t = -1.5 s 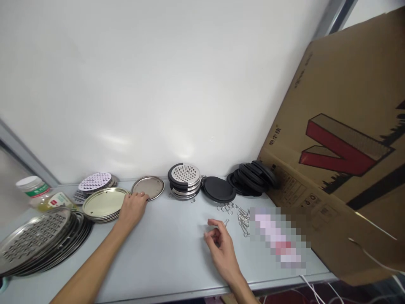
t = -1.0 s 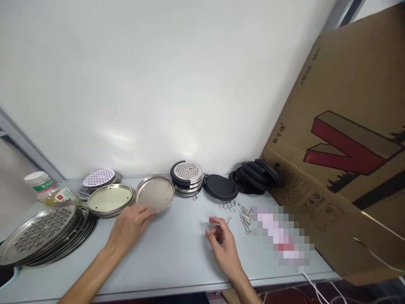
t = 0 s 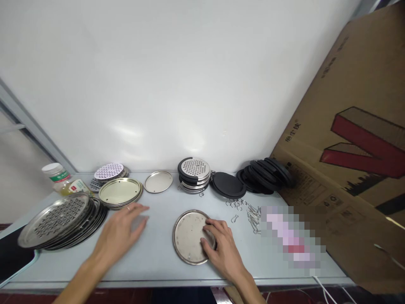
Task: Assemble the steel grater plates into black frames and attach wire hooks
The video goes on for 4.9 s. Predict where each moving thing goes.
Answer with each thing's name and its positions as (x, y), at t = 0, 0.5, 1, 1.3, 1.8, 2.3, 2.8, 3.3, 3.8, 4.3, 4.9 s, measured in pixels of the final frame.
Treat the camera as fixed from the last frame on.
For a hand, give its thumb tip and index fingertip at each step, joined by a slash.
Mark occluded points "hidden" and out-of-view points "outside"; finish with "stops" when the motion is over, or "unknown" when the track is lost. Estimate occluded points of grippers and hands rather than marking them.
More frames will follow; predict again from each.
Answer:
white perforated disc: (109, 171) (111, 169) (114, 168) (116, 168) (116, 165) (121, 150) (191, 233) (196, 231) (197, 231) stops
left hand: (146, 217)/(149, 209) (112, 175)/(109, 172) unknown
right hand: (204, 238)/(201, 230) (206, 236)/(202, 229) (208, 231)/(204, 226) (217, 224)/(209, 221) (218, 223)/(210, 222) (219, 222)/(210, 221) (221, 223)/(211, 220) (219, 223)/(210, 220) (222, 232)/(214, 224) (207, 243)/(206, 229) (201, 254)/(204, 228)

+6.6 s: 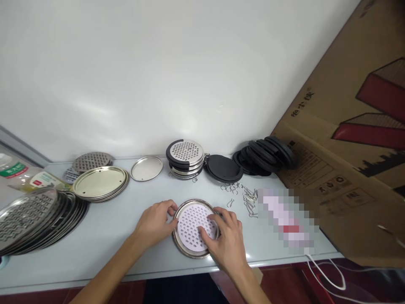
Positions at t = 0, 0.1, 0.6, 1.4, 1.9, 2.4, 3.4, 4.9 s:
perforated steel grater plate: (21, 218) (21, 218) (21, 218) (21, 218) (21, 218) (21, 218) (21, 218) outside
left hand: (174, 220)/(176, 212) (174, 220)/(176, 212) (174, 220)/(176, 213) (199, 206)/(207, 210) (200, 213)/(208, 209) (200, 220)/(207, 213) (201, 220)/(206, 212) (66, 214)/(59, 201)

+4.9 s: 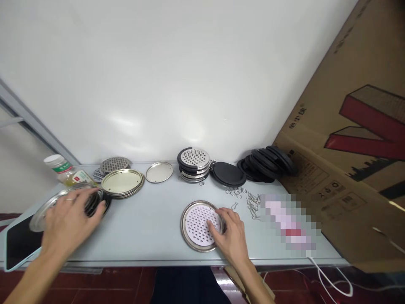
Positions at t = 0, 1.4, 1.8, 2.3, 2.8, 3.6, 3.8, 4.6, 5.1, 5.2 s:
round steel base plate: (201, 225) (200, 222) (202, 234) hidden hidden hidden hidden hidden hidden hidden
perforated steel grater plate: (57, 211) hidden (206, 212) (202, 219) (202, 220) (201, 217) (193, 225) stops
right hand: (210, 220)/(214, 213) (198, 249)/(207, 209) (223, 216)/(217, 214) (216, 216)/(218, 208) (216, 219)/(219, 209) (213, 218)/(217, 210) (204, 230)/(210, 220) (202, 259)/(204, 210) stops

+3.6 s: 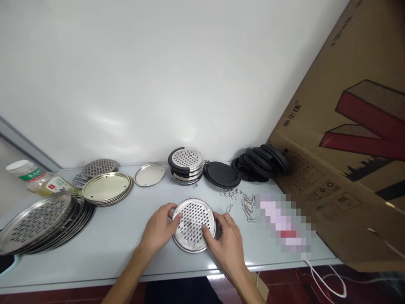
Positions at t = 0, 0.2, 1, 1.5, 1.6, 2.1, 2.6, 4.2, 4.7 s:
perforated steel grater plate: (193, 225) (184, 235) (183, 235) (183, 235) (184, 234) (186, 234) (187, 236) (178, 267) (191, 254)
left hand: (179, 214)/(176, 209) (173, 217)/(168, 218) (174, 216)/(168, 219) (176, 215)/(168, 216) (179, 218)/(173, 207) (198, 250)/(190, 206) (201, 250)/(194, 207) (151, 276)/(149, 256) (176, 252)/(179, 240)
right hand: (206, 224)/(211, 214) (197, 238)/(203, 226) (194, 270)/(197, 215) (192, 271)/(195, 217) (191, 272)/(194, 216) (190, 262)/(193, 217) (189, 269)/(193, 219) (201, 241)/(197, 255) (215, 235)/(208, 242)

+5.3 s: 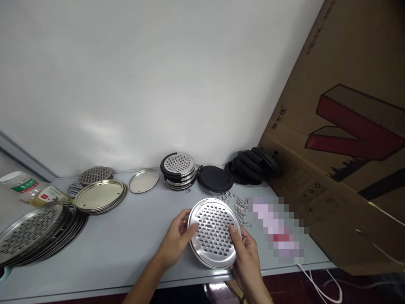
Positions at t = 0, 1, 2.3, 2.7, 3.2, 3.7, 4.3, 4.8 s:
perforated steel grater plate: (215, 233) (232, 242) (170, 251) (172, 250) (170, 271) hidden hidden hidden
round black frame: (215, 178) (203, 192) (160, 254) (162, 254) (173, 246) (176, 238) (175, 220) (175, 220)
left hand: (197, 219)/(199, 212) (190, 193)/(188, 196) (149, 230)/(157, 234) (161, 246)/(159, 232) (157, 252)/(160, 224) (174, 261)/(172, 226) (165, 240)/(161, 219) (203, 214)/(205, 210)
right hand: (230, 226)/(224, 220) (251, 240)/(241, 232) (178, 250)/(185, 240) (179, 245)/(184, 235) (183, 265)/(169, 249) (183, 266)/(177, 242) (222, 220)/(215, 213) (222, 219)/(218, 214)

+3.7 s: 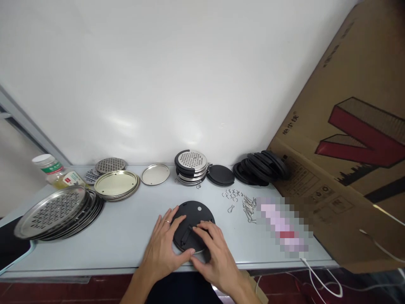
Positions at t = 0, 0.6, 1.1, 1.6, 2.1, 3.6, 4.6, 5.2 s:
round black frame: (193, 225) (192, 210) stops
wire hook: hidden hidden hidden hidden (230, 210) (214, 233) (209, 235) (208, 236)
small wire ring: hidden hidden hidden hidden (223, 213) (211, 241) hidden hidden
left hand: (188, 248)/(186, 216) (180, 229)/(176, 209) (217, 207)/(219, 204) (228, 196)/(226, 189) (220, 208)/(220, 213) (209, 245)/(209, 248) (202, 249)/(206, 256) (202, 250)/(206, 258)
right hand: (198, 252)/(194, 229) (233, 215)/(226, 208) (233, 214)/(229, 209) (232, 213)/(229, 214) (235, 207)/(233, 215) (216, 236)/(217, 240) (209, 236)/(212, 244) (209, 237)/(212, 245)

